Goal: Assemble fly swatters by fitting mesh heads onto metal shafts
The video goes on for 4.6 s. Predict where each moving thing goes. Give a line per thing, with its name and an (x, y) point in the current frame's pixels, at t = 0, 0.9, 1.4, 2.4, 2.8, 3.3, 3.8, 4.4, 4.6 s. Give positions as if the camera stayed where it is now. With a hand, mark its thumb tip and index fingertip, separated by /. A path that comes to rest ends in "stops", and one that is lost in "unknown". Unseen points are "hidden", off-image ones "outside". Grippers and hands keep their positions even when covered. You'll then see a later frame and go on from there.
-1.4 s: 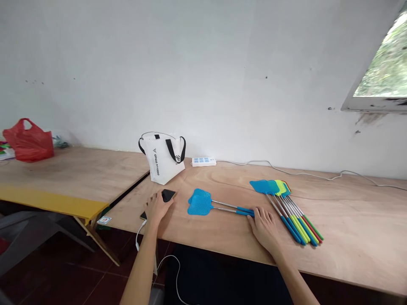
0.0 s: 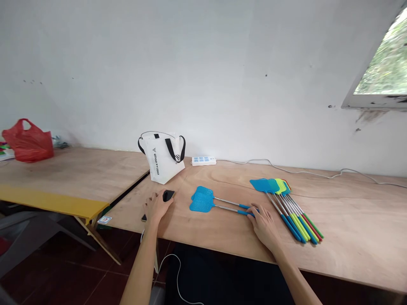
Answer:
blue fly swatter: (219, 208) (219, 208) (221, 193) (198, 194) (215, 203) (220, 207) (221, 207) (209, 201) (203, 196)
left hand: (171, 197)/(165, 191) (173, 196)/(161, 188) (212, 198)/(216, 207) (189, 184)/(194, 193) (216, 197)/(228, 200) (230, 208)/(232, 214) (227, 206)/(233, 215) (191, 187)/(197, 196) (181, 181)/(185, 192)
right hand: (251, 214)/(247, 214) (248, 215)/(248, 216) (252, 211)/(251, 210) (260, 210)/(256, 212) (246, 217)/(240, 215) (233, 218)/(232, 219) (236, 218)/(233, 219) (239, 215)/(240, 220) (248, 214)/(248, 220)

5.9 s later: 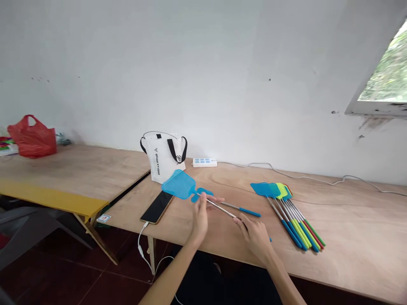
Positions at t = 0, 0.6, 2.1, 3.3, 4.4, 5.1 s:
blue fly swatter: (210, 202) (219, 211) (219, 213) (222, 211) stops
blue fly swatter: (225, 204) (225, 204) (225, 204) (237, 191) (206, 198) (225, 217)
left hand: (204, 192)/(213, 202) (233, 215)/(232, 215) (240, 225)/(242, 222) (245, 236)/(244, 222) (172, 178)/(176, 190) (232, 214)/(242, 215)
right hand: (237, 220)/(238, 227) (233, 223)/(229, 222) (242, 220)/(236, 211) (265, 208)/(263, 210) (258, 215)/(259, 223) (234, 222)/(228, 221)

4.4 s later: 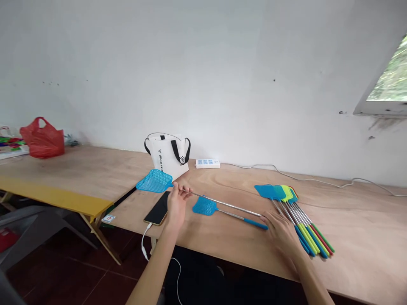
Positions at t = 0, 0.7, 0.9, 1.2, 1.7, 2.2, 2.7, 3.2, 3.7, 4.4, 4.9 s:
blue fly swatter: (210, 199) (229, 218) (229, 218) (223, 214) (226, 215) (206, 199) (205, 200) (205, 201) (220, 204) (224, 213) (224, 213)
left hand: (176, 179)/(180, 191) (236, 216)/(246, 217) (232, 211)/(241, 217) (220, 206)/(229, 215) (226, 208)/(237, 221) (172, 179)/(176, 192) (171, 181)/(180, 190) (171, 181)/(178, 193) (210, 197)/(219, 204) (237, 215)/(236, 220) (237, 216)/(236, 219)
right hand: (263, 218)/(264, 225) (238, 224)/(232, 223) (237, 223)/(234, 223) (246, 220)/(247, 228) (241, 226)/(237, 227) (267, 217)/(265, 220) (266, 220)/(264, 224) (266, 221)/(264, 224) (255, 220)/(250, 222) (239, 225)/(236, 227) (238, 225)/(237, 227)

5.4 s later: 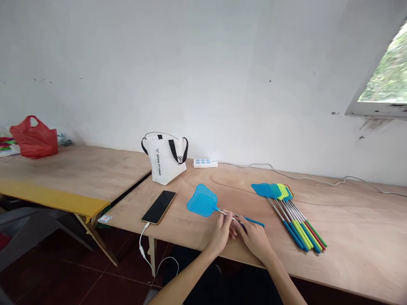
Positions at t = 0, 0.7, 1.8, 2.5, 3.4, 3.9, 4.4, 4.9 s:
blue fly swatter: (222, 212) (209, 199) (221, 212) (219, 214) (219, 215) (219, 214) (220, 212) (222, 209)
left hand: (231, 211)/(233, 218) (182, 182)/(186, 193) (232, 211)/(233, 216) (239, 224)/(240, 233) (231, 228)/(234, 227) (231, 228)/(234, 227) (232, 226)/(236, 223) (232, 226)/(236, 221)
right hand: (236, 223)/(233, 223) (260, 218)/(260, 224) (237, 222)/(232, 220) (241, 223)/(234, 220) (243, 222)/(238, 222) (240, 223)/(237, 225) (242, 222)/(238, 222) (242, 222)/(239, 221)

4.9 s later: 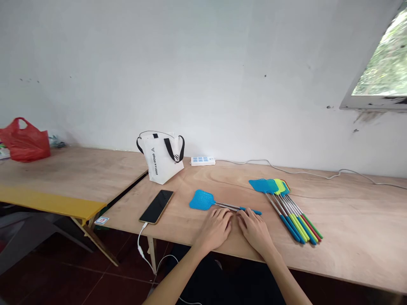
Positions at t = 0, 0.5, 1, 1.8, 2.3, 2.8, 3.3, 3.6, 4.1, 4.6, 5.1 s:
blue fly swatter: (223, 204) (223, 204) (223, 204) (222, 204) (222, 204) (257, 203) (263, 201) (265, 200) (269, 199) stops
blue fly swatter: (221, 206) (221, 206) (221, 206) (221, 205) (221, 205) (256, 204) (261, 202) (264, 201) stops
right hand: (240, 217)/(238, 217) (240, 217)/(238, 217) (240, 217)/(238, 217) (240, 217)/(238, 217) (242, 216)/(239, 211) (263, 218)/(263, 217) (271, 216)/(271, 216) (275, 215)/(273, 214) (277, 214)/(276, 213) (274, 212)/(276, 213) (273, 212)/(276, 215)

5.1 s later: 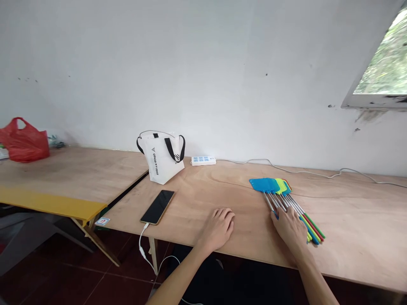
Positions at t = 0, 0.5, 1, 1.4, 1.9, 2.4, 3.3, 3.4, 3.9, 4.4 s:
right hand: (274, 212)/(277, 216) (273, 213)/(277, 213) (277, 213)/(270, 204) (278, 212)/(273, 204) (242, 219)/(236, 210) (243, 219)/(237, 211) (275, 216)/(269, 205) (276, 217)/(270, 203) (281, 219)/(272, 203) (281, 217)/(273, 205)

